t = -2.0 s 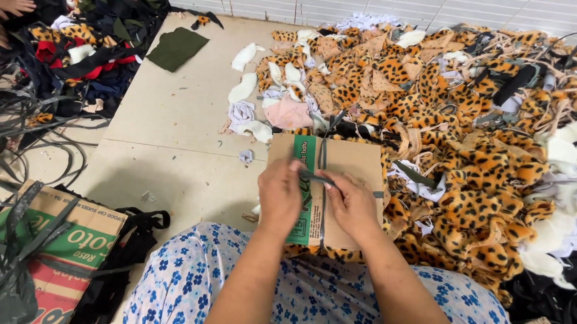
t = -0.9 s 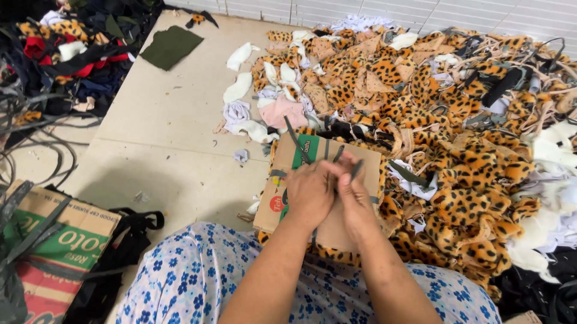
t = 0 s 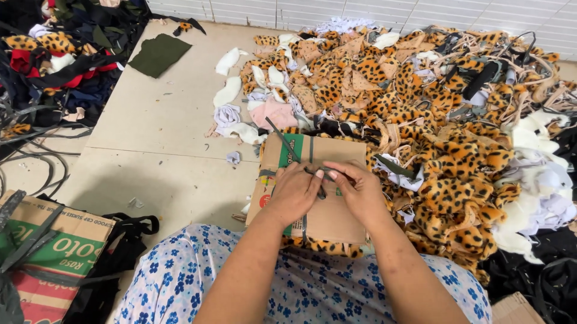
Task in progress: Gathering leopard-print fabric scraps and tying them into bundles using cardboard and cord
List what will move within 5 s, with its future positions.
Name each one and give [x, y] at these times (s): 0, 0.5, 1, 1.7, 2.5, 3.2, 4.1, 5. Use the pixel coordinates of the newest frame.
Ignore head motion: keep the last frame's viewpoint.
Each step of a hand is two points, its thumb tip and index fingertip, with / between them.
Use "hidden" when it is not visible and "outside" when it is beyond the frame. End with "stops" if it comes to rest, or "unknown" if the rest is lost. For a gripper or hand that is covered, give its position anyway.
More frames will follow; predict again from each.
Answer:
left hand: [320, 171]/[318, 185] [324, 166]/[320, 190] [320, 175]/[315, 184] [313, 180]/[325, 179] [306, 189]/[312, 193] [322, 174]/[316, 172] [324, 177]/[322, 177] [317, 186]/[315, 175]
right hand: [332, 172]/[326, 161] [336, 170]/[331, 166] [330, 186]/[328, 180] [327, 181]/[325, 180] [338, 170]/[338, 171] [333, 181]/[328, 177] [332, 168]/[328, 165] [329, 184]/[324, 177]

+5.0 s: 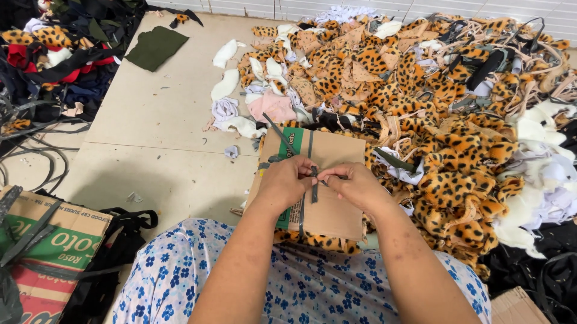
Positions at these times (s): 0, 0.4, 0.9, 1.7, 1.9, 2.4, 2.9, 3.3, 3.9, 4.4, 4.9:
leopard fabric bundle with cardboard cover: [311, 187] [310, 187] [312, 188] [312, 187] [312, 187] [309, 185] [169, 126] [120, 154] [90, 161] [92, 168] [92, 168]
knotted dark cord: [315, 176] [314, 172] [310, 175] [316, 179] [315, 179] [304, 175] [164, 122] [107, 146] [71, 153] [72, 150] hidden
left hand: [312, 181]/[311, 169] [311, 181]/[306, 169] [305, 172]/[307, 170] [306, 176]/[305, 177] [304, 175]/[304, 175] [262, 197]/[251, 193] [123, 181]/[123, 184] [118, 189]/[108, 206] [99, 195]/[112, 218] [277, 194]/[257, 189] [409, 243]/[397, 219]
right hand: [325, 178]/[319, 172] [322, 173]/[315, 169] [317, 177]/[321, 177] [324, 192]/[321, 191] [322, 194]/[317, 191] [338, 222]/[366, 211] [221, 135]/[249, 111] [148, 135]/[181, 119] [132, 145]/[163, 126] [298, 222]/[299, 212] [463, 246]/[466, 239]

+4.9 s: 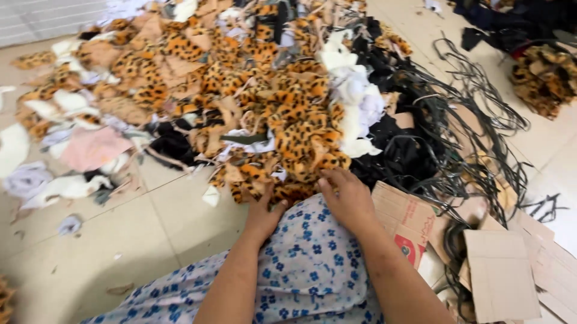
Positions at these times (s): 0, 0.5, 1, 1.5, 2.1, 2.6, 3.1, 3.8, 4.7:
long dark cord: [408, 157] [416, 150] [375, 173] [306, 208] [390, 171] [433, 179] [474, 162] [435, 160] [395, 170]
left hand: [288, 202]/[273, 186] [344, 176]/[331, 179] [300, 171]/[305, 162] [156, 177]/[164, 178] [376, 215]/[373, 177] [431, 190]/[432, 182] [427, 173]/[432, 165] [381, 152]/[363, 153] [321, 150]/[317, 140]
right hand: [320, 181]/[322, 173] [394, 181]/[399, 178] [346, 200]/[343, 186] [389, 191]/[389, 183] [368, 206]/[367, 202] [431, 236]/[438, 247] [419, 197]/[421, 192] [374, 186]/[370, 188] [428, 191]/[415, 191]

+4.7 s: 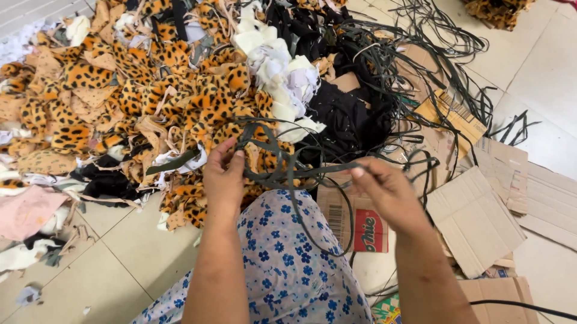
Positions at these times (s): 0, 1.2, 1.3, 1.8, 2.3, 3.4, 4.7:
long dark cord: [288, 171] [214, 182] [208, 186] [213, 180] [273, 152] [198, 167] [46, 300]
left hand: [238, 154]/[234, 143] [107, 191]/[100, 175] [104, 202]/[101, 188] [99, 215]/[103, 210] [218, 166]/[234, 150] [2, 163]/[9, 169] [103, 311]/[147, 293]
right hand: [356, 170]/[344, 171] [303, 142]/[289, 132] [289, 146]/[266, 128] [294, 145]/[286, 141] [305, 169]/[294, 152] [337, 175]/[326, 174] [125, 259]/[96, 247]

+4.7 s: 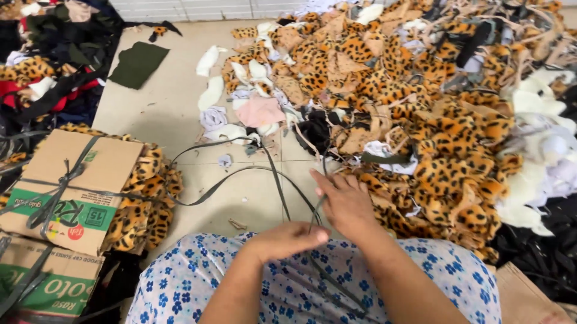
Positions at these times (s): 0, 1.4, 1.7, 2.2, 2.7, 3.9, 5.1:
long dark cord: [275, 184] [283, 94] [283, 132] [282, 134] [284, 141] stops
left hand: [331, 229]/[326, 236] [198, 166]/[199, 160] [130, 129]/[125, 129] [296, 175]/[295, 181] [351, 201]/[350, 181] outside/[530, 321] [560, 308]/[568, 295]
right hand: [323, 199]/[312, 174] [376, 147]/[370, 146] [411, 148]/[408, 142] [363, 196]/[350, 199] [383, 197]/[368, 178] outside outside

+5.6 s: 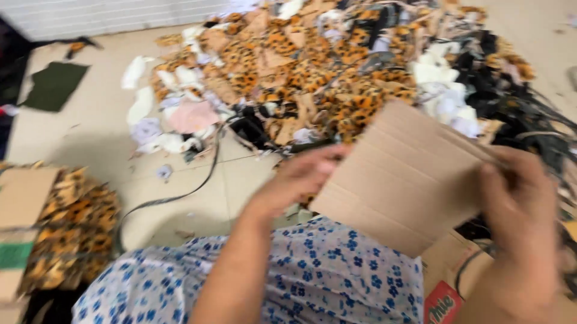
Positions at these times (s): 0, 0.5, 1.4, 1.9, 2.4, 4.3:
plain cardboard square: [406, 177] [395, 131] [386, 142] stops
long dark cord: hidden [511, 220] [502, 204] [406, 210] [354, 236] [312, 201]
left hand: [332, 168]/[352, 148] [347, 156]/[327, 142] [473, 189]/[487, 202] [358, 152]/[377, 175] [242, 166]/[257, 165] unknown
right hand: [487, 169]/[491, 152] [451, 167]/[458, 152] [484, 224]/[477, 214] [459, 242]/[456, 234] outside [502, 284]/[492, 266]

